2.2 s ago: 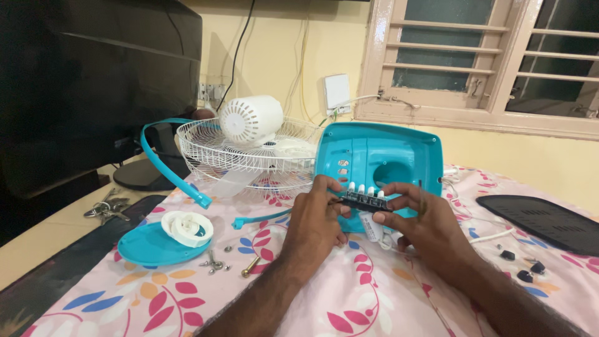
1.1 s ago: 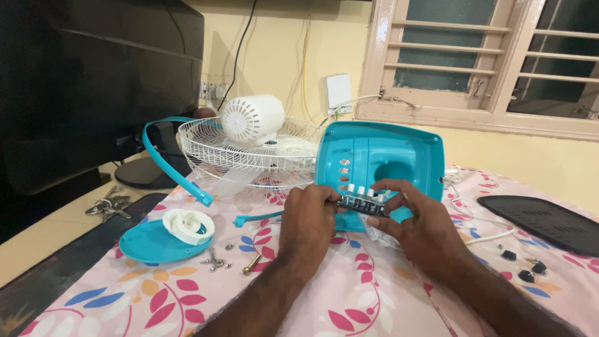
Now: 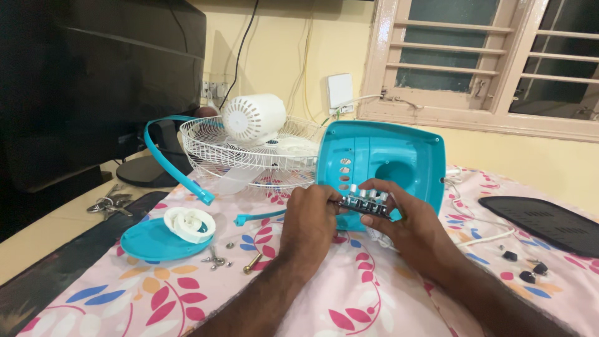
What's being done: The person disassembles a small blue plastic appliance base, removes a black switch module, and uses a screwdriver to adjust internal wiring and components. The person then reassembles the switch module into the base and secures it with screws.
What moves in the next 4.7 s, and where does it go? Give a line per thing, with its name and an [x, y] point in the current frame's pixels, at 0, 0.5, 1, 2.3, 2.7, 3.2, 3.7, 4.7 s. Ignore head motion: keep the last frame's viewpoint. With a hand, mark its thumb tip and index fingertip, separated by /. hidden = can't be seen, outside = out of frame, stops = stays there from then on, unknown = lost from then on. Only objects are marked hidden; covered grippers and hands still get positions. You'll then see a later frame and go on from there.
black switch module with white buttons: [363, 204] [363, 202] [365, 200] [361, 190] [361, 187] [360, 183] [366, 195] [369, 199]
yellow-handled screwdriver: hidden hidden hidden [405, 191] [408, 200] [402, 203] [407, 190] [385, 186]
left hand: [329, 206]/[332, 198] [331, 202]/[335, 196] [338, 209]/[352, 179] [334, 202]/[342, 199] [336, 204]/[338, 196] [336, 199]/[341, 198] [338, 204]/[347, 206] [343, 223]/[345, 215]
right hand: [361, 220]/[366, 189] [362, 217]/[376, 182] [368, 216]/[393, 204] [390, 197]/[390, 171] [389, 199]/[389, 182] [381, 198]/[387, 193] [388, 192]/[411, 164] [393, 178]/[392, 160]

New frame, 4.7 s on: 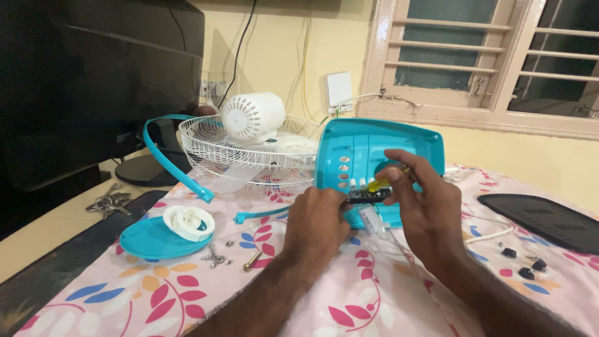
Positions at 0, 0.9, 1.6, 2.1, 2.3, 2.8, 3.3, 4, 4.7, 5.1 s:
black switch module with white buttons: [367, 196] [367, 195] [364, 190] [366, 192] [367, 192] [370, 198] [362, 188] [359, 186] [361, 192] [366, 188]
yellow-handled screwdriver: [383, 182] [390, 182] [407, 180] [404, 180] [401, 181] [396, 186] [408, 179] [405, 179] [401, 182] [402, 177]
left hand: [341, 219]/[343, 212] [336, 208]/[344, 207] [337, 209]/[341, 204] [337, 213]/[342, 208] [337, 212]/[342, 208] [340, 216]/[341, 210] [332, 205]/[339, 203] [335, 209]/[336, 204] stops
right hand: [391, 173]/[390, 155] [400, 173]/[400, 157] [426, 165]/[424, 153] [419, 169]/[419, 154] [414, 168]/[414, 154] [409, 167]/[409, 140] [429, 165]/[425, 151] [407, 177]/[413, 149] [404, 179]/[411, 155] [406, 171]/[420, 140]

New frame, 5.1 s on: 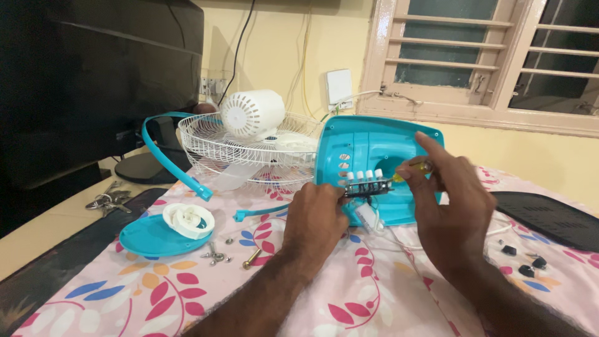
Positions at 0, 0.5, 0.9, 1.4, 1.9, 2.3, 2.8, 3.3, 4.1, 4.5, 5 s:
black switch module with white buttons: [366, 186] [365, 183] [365, 182] [362, 186] [364, 191] [364, 192] [364, 191] [368, 195] [370, 198] [368, 198] [364, 189]
yellow-handled screwdriver: [402, 175] [411, 188] [416, 197] [420, 196] [420, 196] [415, 201] [414, 201] [410, 201] [404, 199] [399, 196] [420, 192]
left hand: [337, 210]/[340, 202] [337, 193]/[344, 186] [338, 191]/[347, 195] [330, 196]/[339, 202] [331, 198]/[343, 190] [333, 194]/[340, 189] [332, 203]/[341, 194] [338, 199]/[339, 193] [337, 200]/[339, 190] [338, 199]/[342, 195] [333, 193]/[337, 186]
right hand: [406, 169]/[420, 138] [440, 161]/[436, 152] [382, 198]/[382, 175] [388, 198]/[393, 188] [388, 207]/[387, 168] [394, 210]/[383, 182] [389, 214]/[385, 166] [390, 214]/[377, 183] [385, 216]/[374, 182] [383, 214]/[369, 181] [392, 206]/[395, 196]

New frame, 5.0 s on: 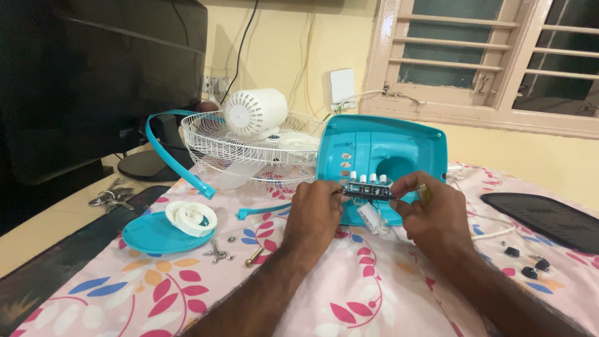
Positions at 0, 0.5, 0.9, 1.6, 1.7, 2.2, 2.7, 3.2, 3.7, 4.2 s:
yellow-handled screwdriver: [423, 193] [431, 193] [424, 197] [410, 211] [414, 206] [412, 200] [405, 206] [405, 206] [414, 201] [409, 201]
left hand: [335, 193]/[340, 186] [338, 200]/[355, 174] [337, 198]/[339, 179] [332, 193]/[336, 188] [331, 194]/[332, 191] [337, 191]/[337, 190] [337, 192]/[337, 190] [340, 199]/[341, 173] [345, 207]/[361, 173] [335, 209]/[360, 179]
right hand: [394, 206]/[398, 196] [395, 204]/[400, 197] [397, 211]/[390, 180] [387, 224]/[383, 183] [384, 217]/[385, 188] [394, 207]/[384, 179] [375, 211]/[377, 182] [377, 209]/[377, 177] [383, 206]/[393, 171] [383, 210]/[390, 178]

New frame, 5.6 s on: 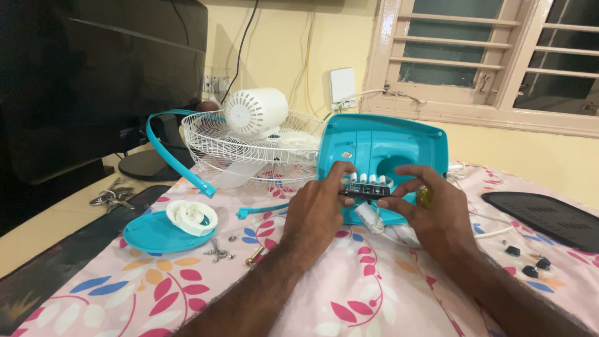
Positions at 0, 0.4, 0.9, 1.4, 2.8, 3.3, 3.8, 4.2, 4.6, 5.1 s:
black switch module with white buttons: [367, 188] [364, 193] [365, 191] [367, 194] [366, 189] [363, 188] [368, 185] [363, 173] [356, 183] [392, 167]
yellow-handled screwdriver: [424, 196] [412, 203] [408, 206] [404, 209] [424, 196] [423, 195] [431, 193] [428, 196] [407, 214] [431, 190]
left hand: [335, 204]/[352, 172] [331, 206]/[351, 170] [332, 203]/[351, 171] [341, 210]/[355, 177] [345, 202]/[350, 173] [337, 200]/[347, 172] [351, 193]/[341, 181] [343, 182]/[337, 186] [330, 178]/[329, 188] [341, 194]/[344, 176]
right hand: [383, 205]/[397, 173] [380, 212]/[382, 188] [373, 215]/[382, 169] [375, 211]/[375, 184] [391, 205]/[397, 191] [393, 201]/[396, 178] [397, 193]/[402, 177] [396, 190]/[403, 176] [373, 210]/[388, 190] [402, 182]/[408, 180]

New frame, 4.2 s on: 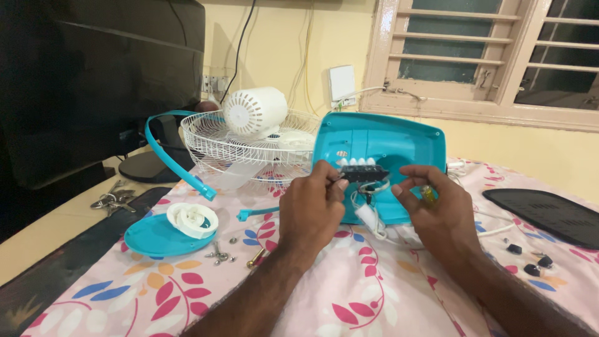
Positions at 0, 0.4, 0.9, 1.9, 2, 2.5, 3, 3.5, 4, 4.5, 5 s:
black switch module with white buttons: [362, 172] [355, 182] [391, 165] [357, 161] [354, 165] [346, 169] [338, 165] [339, 162] [338, 164] stops
yellow-handled screwdriver: [428, 195] [407, 213] [431, 189] [408, 175] [403, 177] [388, 160] [380, 148] [377, 144] [374, 147] [368, 147] [413, 156]
left hand: [342, 182]/[336, 186] [328, 178]/[328, 188] [340, 194]/[343, 175] [356, 220]/[368, 196] [350, 214]/[363, 200] [330, 182]/[330, 181] [324, 184]/[327, 179] [330, 180]/[328, 167] [328, 179]/[324, 171] [325, 184]/[328, 166] [327, 184]/[324, 170]
right hand: [395, 189]/[402, 175] [372, 209]/[387, 189] [402, 181]/[408, 179] [373, 174]/[385, 164] [369, 176]/[380, 161] [356, 163]/[354, 146] [348, 154]/[354, 138] [348, 151]/[350, 141] [347, 155]/[348, 144] [347, 152]/[348, 143] [379, 158]/[387, 151]

